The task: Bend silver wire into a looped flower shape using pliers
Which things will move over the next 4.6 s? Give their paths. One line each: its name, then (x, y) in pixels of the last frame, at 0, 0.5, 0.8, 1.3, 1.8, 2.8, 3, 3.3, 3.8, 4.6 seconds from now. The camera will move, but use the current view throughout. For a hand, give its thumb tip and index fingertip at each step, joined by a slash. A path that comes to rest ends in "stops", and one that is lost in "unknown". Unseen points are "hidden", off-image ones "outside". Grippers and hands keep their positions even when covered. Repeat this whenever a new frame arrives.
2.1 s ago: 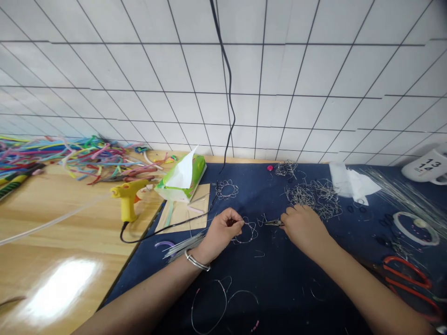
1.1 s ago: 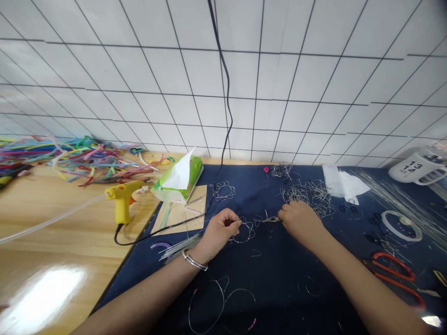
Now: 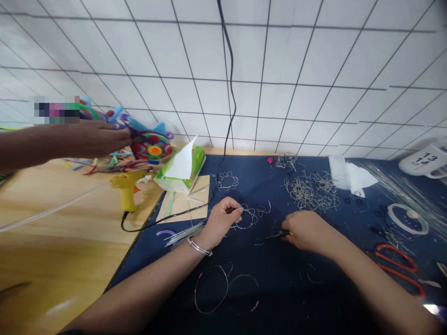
needle-nose pliers: (283, 234) (276, 235) (274, 233) (281, 255) (277, 253) (274, 215) (271, 212) (268, 211) (259, 211) (257, 212)
right hand: (288, 236)/(291, 234) (290, 231)/(281, 229) (286, 228)/(276, 226) (281, 264)/(294, 277) (274, 265)/(291, 281) (290, 219)/(289, 221) (287, 216)/(285, 217) (289, 216)/(284, 216) (279, 225)/(274, 226) (282, 232)/(274, 228)

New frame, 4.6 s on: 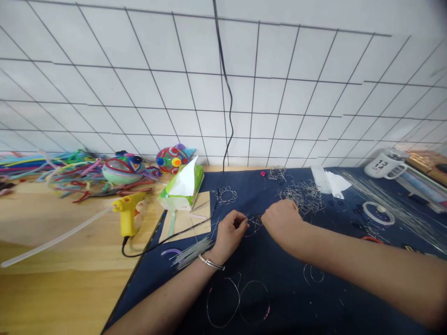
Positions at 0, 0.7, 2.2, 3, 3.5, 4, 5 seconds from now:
needle-nose pliers: (261, 218) (268, 217) (265, 220) (267, 222) stops
right hand: (284, 232)/(277, 230) (284, 219)/(280, 221) (274, 220)/(274, 224) (273, 224)/(275, 226) (272, 224)/(274, 225) (276, 222)/(276, 226) (269, 227)/(275, 229)

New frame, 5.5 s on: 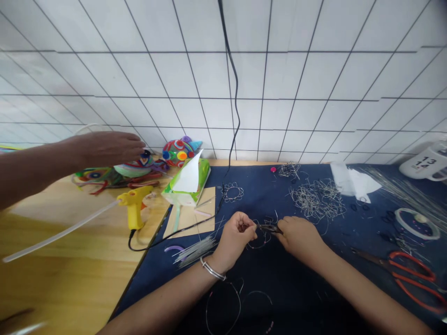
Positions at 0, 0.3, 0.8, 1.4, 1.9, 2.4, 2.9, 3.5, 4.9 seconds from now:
left hand: (256, 226)/(251, 225) (253, 224)/(248, 224) (256, 227)/(253, 224) (261, 231)/(258, 223) (260, 231)/(260, 227) (260, 229)/(258, 228) stops
right hand: (277, 231)/(283, 233) (285, 227)/(289, 229) (284, 229)/(286, 231) (283, 229)/(285, 232) (284, 226)/(287, 230) (284, 225)/(287, 230) (282, 228)/(284, 231) (285, 227)/(286, 230) (284, 231)/(288, 234)

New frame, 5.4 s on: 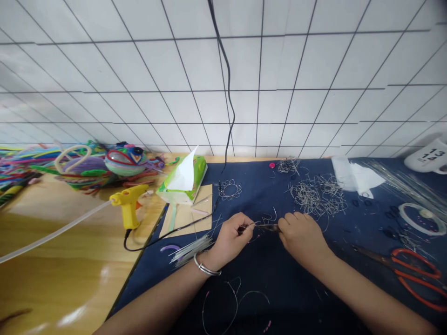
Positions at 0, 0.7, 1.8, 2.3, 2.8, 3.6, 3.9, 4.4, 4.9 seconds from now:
needle-nose pliers: (275, 227) (274, 227) (274, 225) (273, 226) (273, 227) (285, 221) (279, 224) (284, 227) (286, 220)
looped silver wire piece: (258, 229) (259, 229) (259, 230) (259, 231) (259, 231) (251, 221) stops
left hand: (253, 226)/(253, 232) (253, 226)/(253, 233) (254, 225)/(256, 228) (254, 226)/(255, 230) (254, 226)/(255, 230) (245, 214)/(246, 218) stops
right hand: (284, 228)/(285, 232) (286, 228)/(285, 232) (282, 226)/(284, 230) (284, 226)/(284, 231) (283, 227)/(284, 231) (295, 223)/(295, 223) (293, 223)/(290, 225) (291, 230)/(295, 230) (288, 223)/(298, 224)

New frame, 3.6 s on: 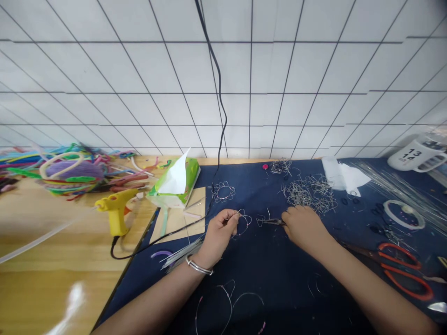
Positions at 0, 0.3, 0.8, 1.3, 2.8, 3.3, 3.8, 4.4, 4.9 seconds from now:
needle-nose pliers: (278, 221) (272, 225) (277, 226) (279, 220) (266, 215) (266, 214) (264, 215) (265, 216) (267, 219)
looped silver wire piece: (244, 222) (244, 223) (243, 223) (243, 223) (245, 218) (249, 220) (249, 222) (247, 223) (242, 234)
left hand: (238, 216)/(239, 220) (238, 216)/(240, 219) (237, 215)/(238, 219) (236, 215)/(238, 219) (239, 214)/(238, 213) (240, 216)/(240, 217) (240, 221)/(241, 220) (239, 219)/(240, 222) (244, 224)/(244, 228)
right hand: (287, 222)/(288, 223) (286, 222)/(283, 225) (283, 230)/(287, 230) (281, 223)/(291, 223) (272, 217)/(276, 218) (279, 213)/(278, 216) (283, 213)/(279, 214) (279, 214)/(277, 217) (274, 216)/(274, 215)

